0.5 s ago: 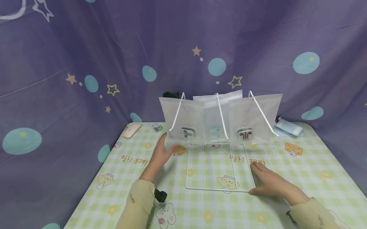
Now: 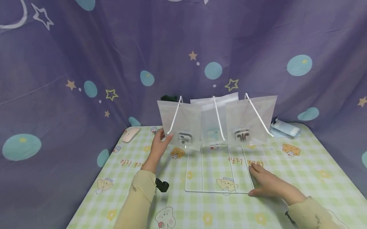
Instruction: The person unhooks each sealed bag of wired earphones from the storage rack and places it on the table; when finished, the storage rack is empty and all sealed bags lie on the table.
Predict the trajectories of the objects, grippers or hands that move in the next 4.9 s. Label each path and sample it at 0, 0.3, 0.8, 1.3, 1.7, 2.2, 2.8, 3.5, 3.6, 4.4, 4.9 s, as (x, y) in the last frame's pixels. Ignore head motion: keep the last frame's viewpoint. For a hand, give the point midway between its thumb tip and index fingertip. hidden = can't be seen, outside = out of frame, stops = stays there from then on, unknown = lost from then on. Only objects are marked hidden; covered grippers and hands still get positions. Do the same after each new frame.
translucent sealed bag with black earphones: (181, 125) (181, 125) (181, 126) (179, 129) (179, 132) (177, 138) (176, 145) (172, 154) (171, 156) (142, 159) (142, 154)
left hand: (165, 131) (168, 134) (168, 138) (164, 140) (163, 143) (161, 149) (159, 158) (154, 167) (153, 169) (132, 172) (131, 168)

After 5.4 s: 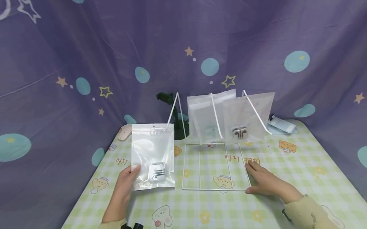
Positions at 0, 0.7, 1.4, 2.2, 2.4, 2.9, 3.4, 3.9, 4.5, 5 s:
translucent sealed bag with black earphones: (153, 156) (159, 162) (162, 167) stops
translucent sealed bag with teal earphones: (212, 118) (212, 118) (212, 118) (212, 118) (212, 118) (212, 118) (212, 118) (213, 119) (213, 119) (216, 126)
left hand: (137, 165) (142, 168) (141, 168) (162, 151) (172, 148) (190, 139) (195, 136) (202, 138) (201, 137) (197, 144)

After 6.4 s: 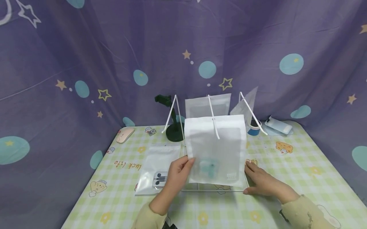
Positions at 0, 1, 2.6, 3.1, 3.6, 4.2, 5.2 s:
translucent sealed bag with teal earphones: (216, 151) (212, 177) hidden hidden (120, 171) stops
left hand: (189, 164) (179, 182) unknown

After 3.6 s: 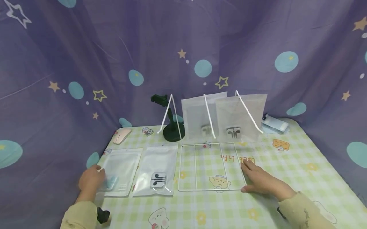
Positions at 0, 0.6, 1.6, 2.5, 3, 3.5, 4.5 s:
translucent sealed bag with black earphones: (240, 119) (240, 119) (240, 119) (240, 119) (240, 119) (238, 122) (244, 132)
left hand: (100, 167) (162, 165) (180, 178) stops

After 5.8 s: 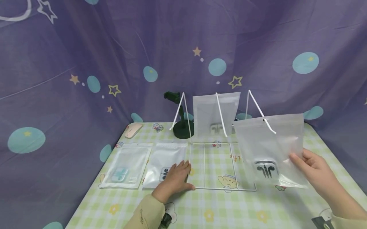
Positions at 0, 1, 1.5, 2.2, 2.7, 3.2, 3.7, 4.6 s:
translucent sealed bag with black earphones: (272, 151) (314, 153) (298, 157) (283, 160) (278, 166) (277, 167) (273, 168) (273, 168)
right hand: (284, 157) (322, 155) unknown

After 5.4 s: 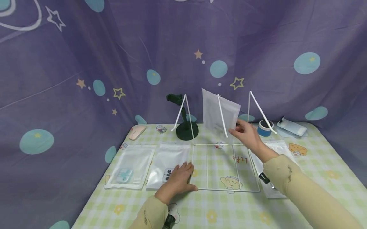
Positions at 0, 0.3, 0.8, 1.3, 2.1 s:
translucent sealed bag with dark earphones: (220, 117) (219, 120) (224, 128) (230, 140) (238, 159)
right hand: (226, 126) (228, 130) (236, 133) (245, 140) (258, 159)

